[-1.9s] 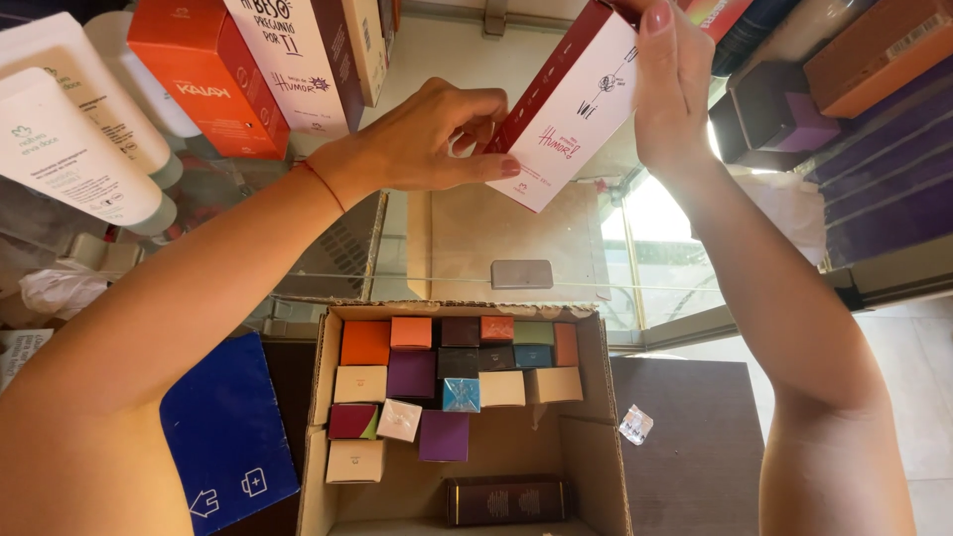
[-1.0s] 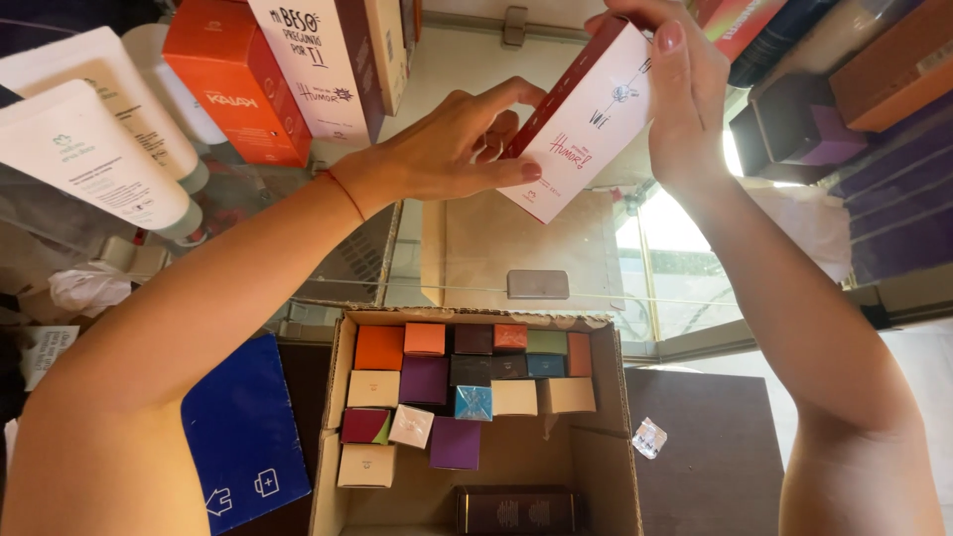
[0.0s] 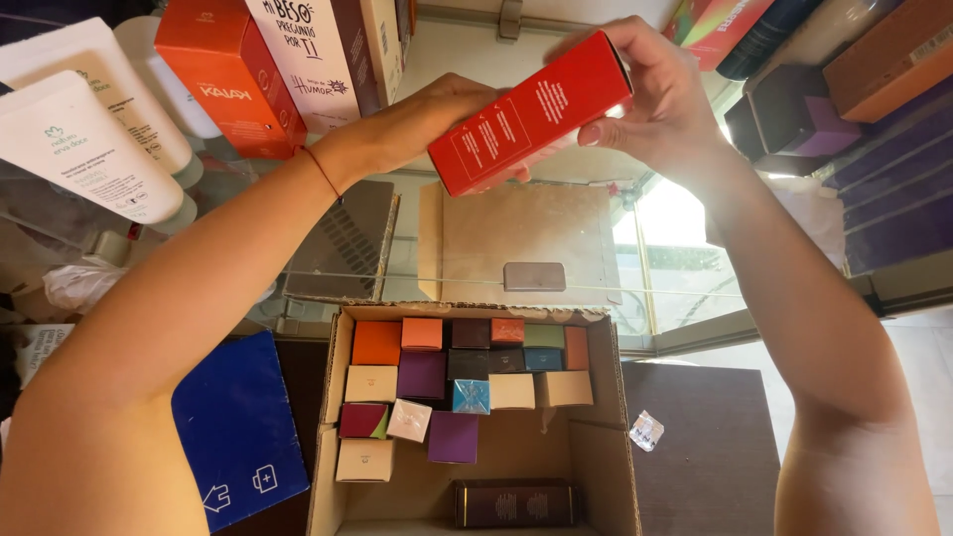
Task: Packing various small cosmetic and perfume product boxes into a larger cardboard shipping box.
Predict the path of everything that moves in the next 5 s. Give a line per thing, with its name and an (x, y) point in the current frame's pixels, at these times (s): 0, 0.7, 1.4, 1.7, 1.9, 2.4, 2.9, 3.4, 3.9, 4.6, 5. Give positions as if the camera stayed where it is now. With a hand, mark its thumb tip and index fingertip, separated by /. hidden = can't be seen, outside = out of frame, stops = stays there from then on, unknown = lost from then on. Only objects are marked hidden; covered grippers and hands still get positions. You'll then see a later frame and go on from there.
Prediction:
red and white Humor perfume box: (530, 115) (541, 118) (575, 308) (515, 459) (517, 438) (502, 418) (511, 433) stops
maroon and white Humor perfume box: (314, 60) (314, 60) (314, 60) (314, 60) (314, 60) (314, 60) (314, 60) (314, 60) (420, 77) (571, 103) (569, 106)
left hand: (511, 97)/(526, 145) (508, 108)/(536, 133) (538, 151)/(522, 173) (537, 184)/(521, 182) (527, 173)/(517, 175) (521, 170)/(513, 175) (517, 171)/(508, 178) (521, 176)/(503, 181) (515, 175)/(497, 192) (534, 141)/(546, 37) (523, 173)/(545, 61)
right hand: (596, 131)/(581, 57) (613, 95)/(583, 50) (601, 317)/(591, 239) (505, 506)/(501, 433) (521, 470)/(515, 419) (482, 448)/(502, 402) (501, 398)/(515, 353) unknown

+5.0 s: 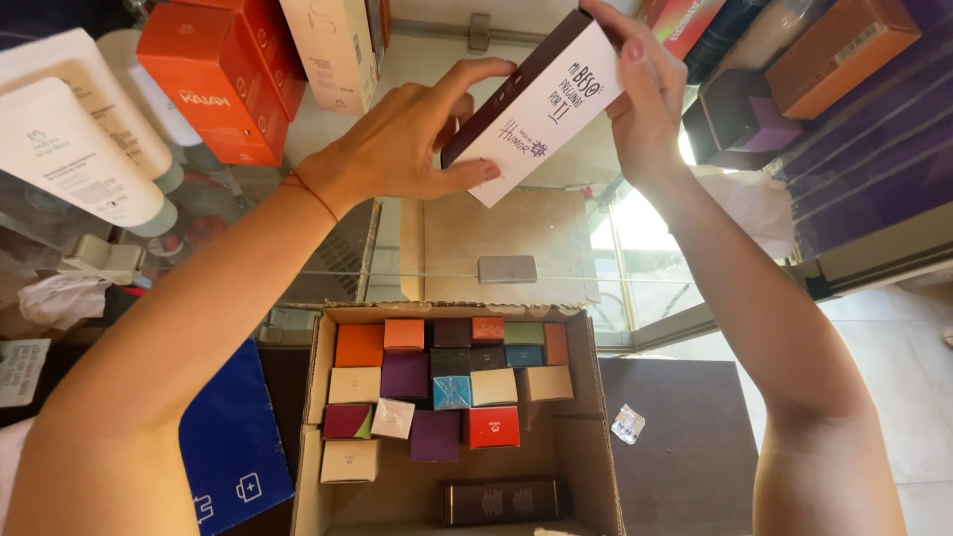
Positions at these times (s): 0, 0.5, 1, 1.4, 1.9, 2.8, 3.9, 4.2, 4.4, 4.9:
maroon and white Humor perfume box: (533, 110) (536, 106) (515, 98) (512, 116) (637, 436) (553, 423) stops
cream Una box with pink top: (332, 52) (332, 52) (332, 52) (332, 52) (332, 52) hidden (494, 88) (502, 94) (504, 100) (506, 112)
left hand: (493, 173)/(507, 68) (504, 194)/(511, 77) (473, 85)/(500, 105) (495, 140)/(504, 121) (514, 169)/(478, 171) (412, 28)/(402, 66) (512, 139)/(524, 84) (467, 109)/(480, 66) (474, 115)/(478, 74) (471, 125)/(477, 80)
right hand: (627, 46)/(588, 6) (618, 45)/(596, 21) (592, 73)/(584, 10) (561, 124)/(552, 50) (659, 486)/(667, 402) (532, 469)/(525, 385) (515, 81)/(543, 11) (558, 53)/outside (569, 53)/(556, 16) (569, 50)/(549, 17)

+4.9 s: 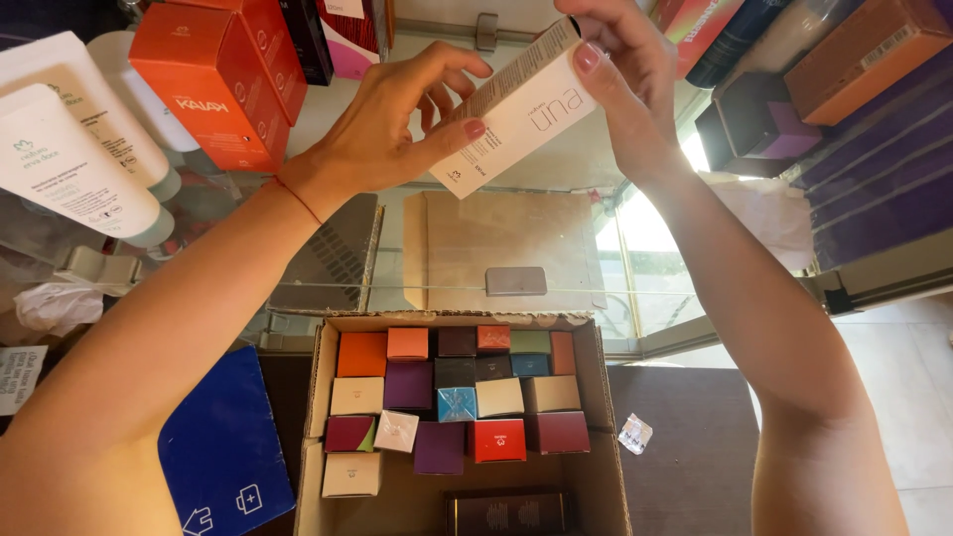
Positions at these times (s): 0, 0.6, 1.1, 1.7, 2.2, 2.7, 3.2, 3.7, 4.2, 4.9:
cream Una box with pink top: (514, 112) (513, 91) (507, 106) (508, 113) (628, 369) (610, 499) (576, 466) (561, 462) (574, 480) (574, 480)
burgundy and pink Tododia box: (351, 39) (351, 39) (351, 39) (351, 39) (351, 39) (351, 39) (351, 39) (351, 39) (361, 29) (376, 14)
left hand: (478, 126)/(485, 78) (482, 128)/(476, 49) (470, 89)/(497, 106) (490, 165)/(513, 108) (486, 144)/(486, 129) (484, 132)/(471, 133) (479, 121)/(461, 124) (479, 103)/(455, 105) (412, 25)/(378, 15) (392, 5)/outside
right hand: (583, 48)/(561, 13) (619, 41)/outside (579, 52)/(552, 26) (559, 90)/(550, 6) (659, 340)/(646, 261) (621, 524)/(603, 430) (578, 495)/(574, 444) (583, 478)/(567, 432) (575, 301)/(579, 236) (470, 108)/(475, 53)

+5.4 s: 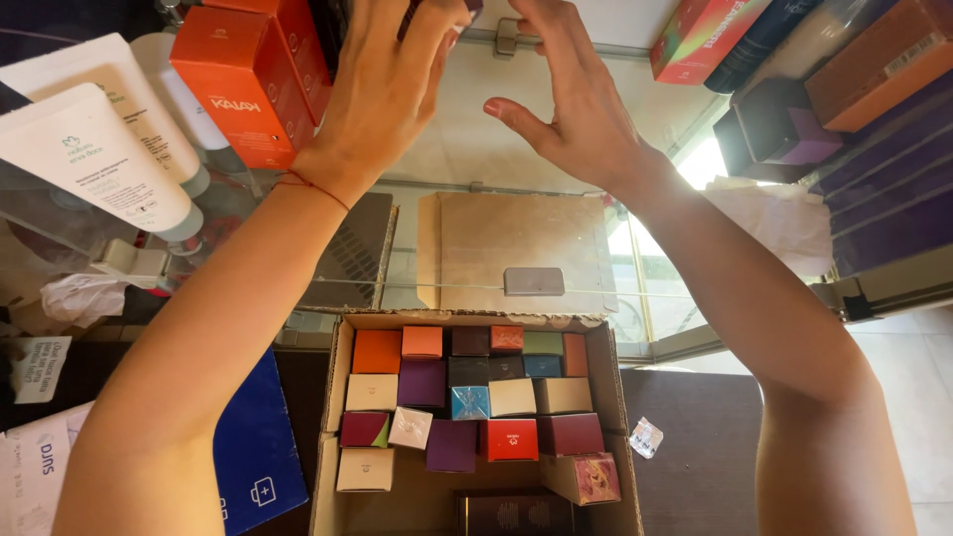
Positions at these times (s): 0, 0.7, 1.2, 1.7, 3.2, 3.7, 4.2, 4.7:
burgundy and pink Tododia box: (439, 18) (518, 81) (526, 97) (528, 99) (500, 129) (505, 137) (628, 346) (551, 506)
left hand: (435, 21)/(454, 26) (505, 123)/outside (504, 190)/(510, 40) (511, 187)/(510, 46) (481, 71)/(516, 145) (487, 79)/(503, 153) (484, 92)/(490, 134) (486, 98)/(473, 143)
right hand: (483, 95)/outside (538, 69)/outside (587, 38)/(556, 4) (587, 48)/(567, 4) (562, 74)/(558, 47) (529, 94)/(537, 35) (644, 307)/(632, 231) (531, 521)/(518, 459)

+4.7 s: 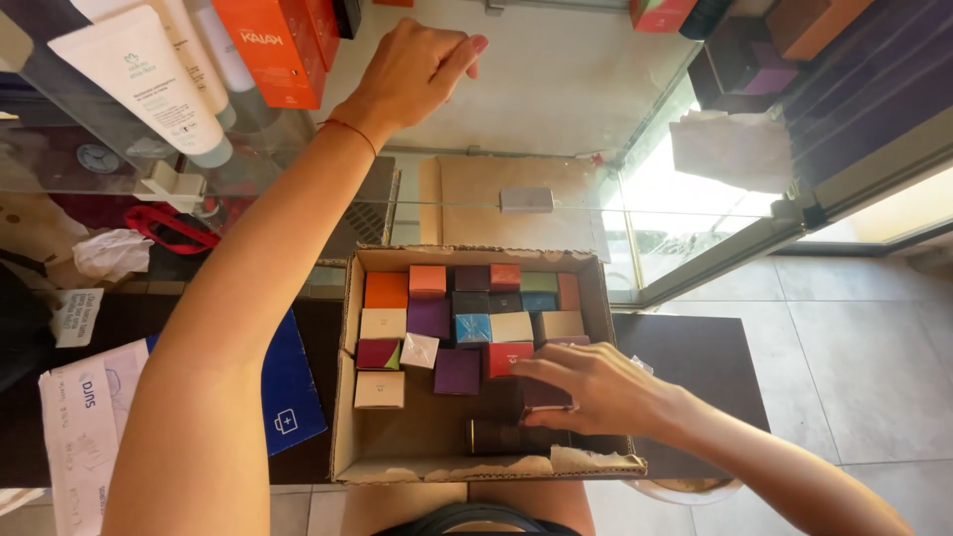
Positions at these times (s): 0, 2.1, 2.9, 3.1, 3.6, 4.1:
orange Ekos Tukuma box: (393, 3) hidden (518, 37) (526, 46) (527, 64) (523, 75)
right hand: (526, 420)/(514, 368) (522, 7)/outside (520, 12)/outside outside outside outside

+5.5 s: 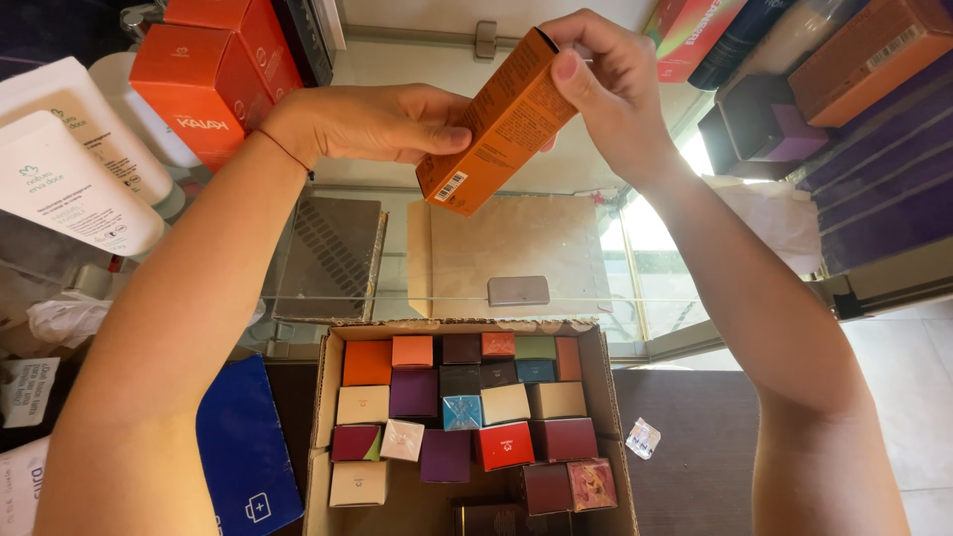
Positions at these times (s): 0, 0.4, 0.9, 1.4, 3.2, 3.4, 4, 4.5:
orange Ekos Tukuma box: (500, 125) (501, 121) (528, 191) outside (497, 496) stops
left hand: (465, 143)/(508, 144) (468, 132)/(512, 141) (473, 91)/(510, 126) (491, 139)/(478, 140) (423, 45)/(407, 79) (384, 55)/(390, 75) (346, 68)/(357, 16) (335, 50)/(321, 24)
right hand: (561, 61)/(531, 55) (584, 39)/(520, 41) (561, 159)/(543, 104) outside/(440, 491) (484, 454)/(484, 390) (495, 258)/(505, 201) (502, 96)/(508, 78) (506, 92)/(507, 73)

